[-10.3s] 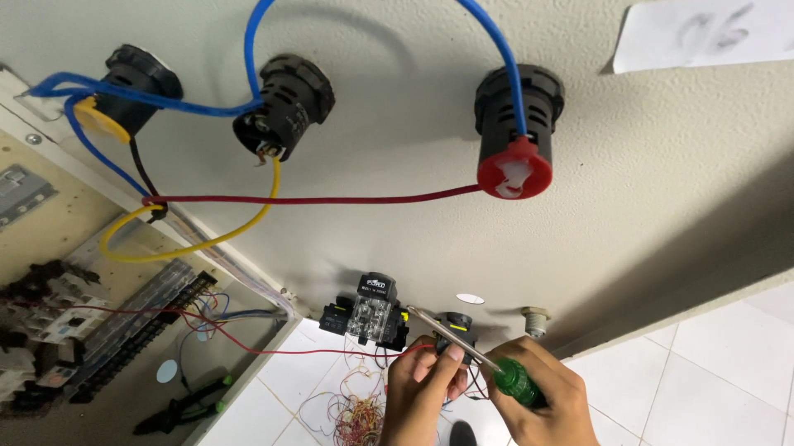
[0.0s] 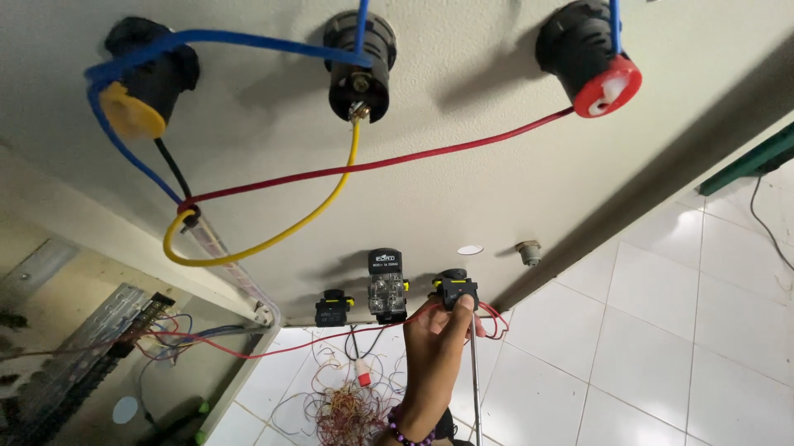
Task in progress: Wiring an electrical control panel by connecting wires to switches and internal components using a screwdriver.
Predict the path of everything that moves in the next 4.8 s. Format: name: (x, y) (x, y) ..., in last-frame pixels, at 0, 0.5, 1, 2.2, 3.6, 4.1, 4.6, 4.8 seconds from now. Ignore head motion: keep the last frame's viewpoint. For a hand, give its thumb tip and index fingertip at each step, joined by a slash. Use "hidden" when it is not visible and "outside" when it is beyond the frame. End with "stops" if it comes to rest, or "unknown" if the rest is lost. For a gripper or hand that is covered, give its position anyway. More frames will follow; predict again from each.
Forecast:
green-handled screwdriver: hidden hidden (576, 393) (531, 327) (519, 313) (555, 354) (556, 425) (523, 361)
left hand: (468, 299)/(474, 311) (469, 293)/(476, 303) (471, 317)/(467, 301) (447, 312)/(454, 315) (452, 318)/(465, 317) stops

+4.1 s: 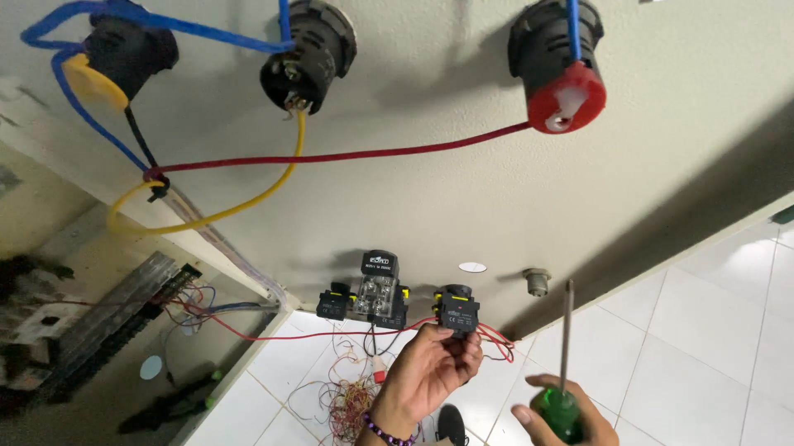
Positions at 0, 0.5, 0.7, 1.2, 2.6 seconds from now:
green-handled screwdriver: (563, 384) outside (524, 384) (528, 345) (525, 345)
right hand: (508, 410)/(524, 390) outside (488, 379)/(492, 371) (485, 331)/(485, 330) (480, 336)/(481, 329)

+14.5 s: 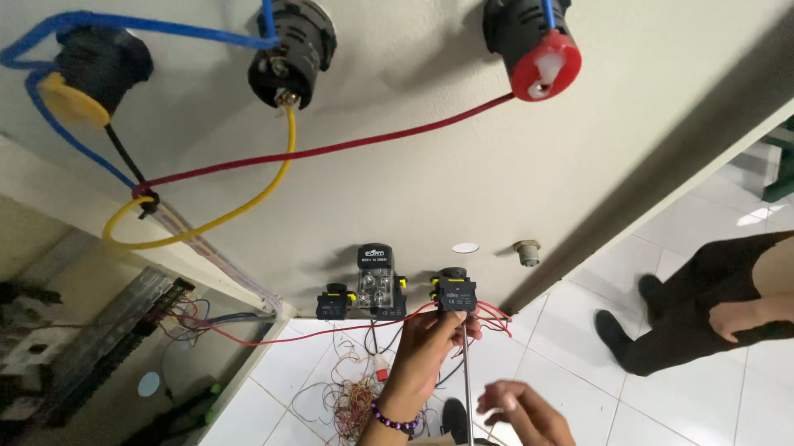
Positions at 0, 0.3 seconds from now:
right hand: (505, 393)/(485, 397) (478, 326)/(471, 308)

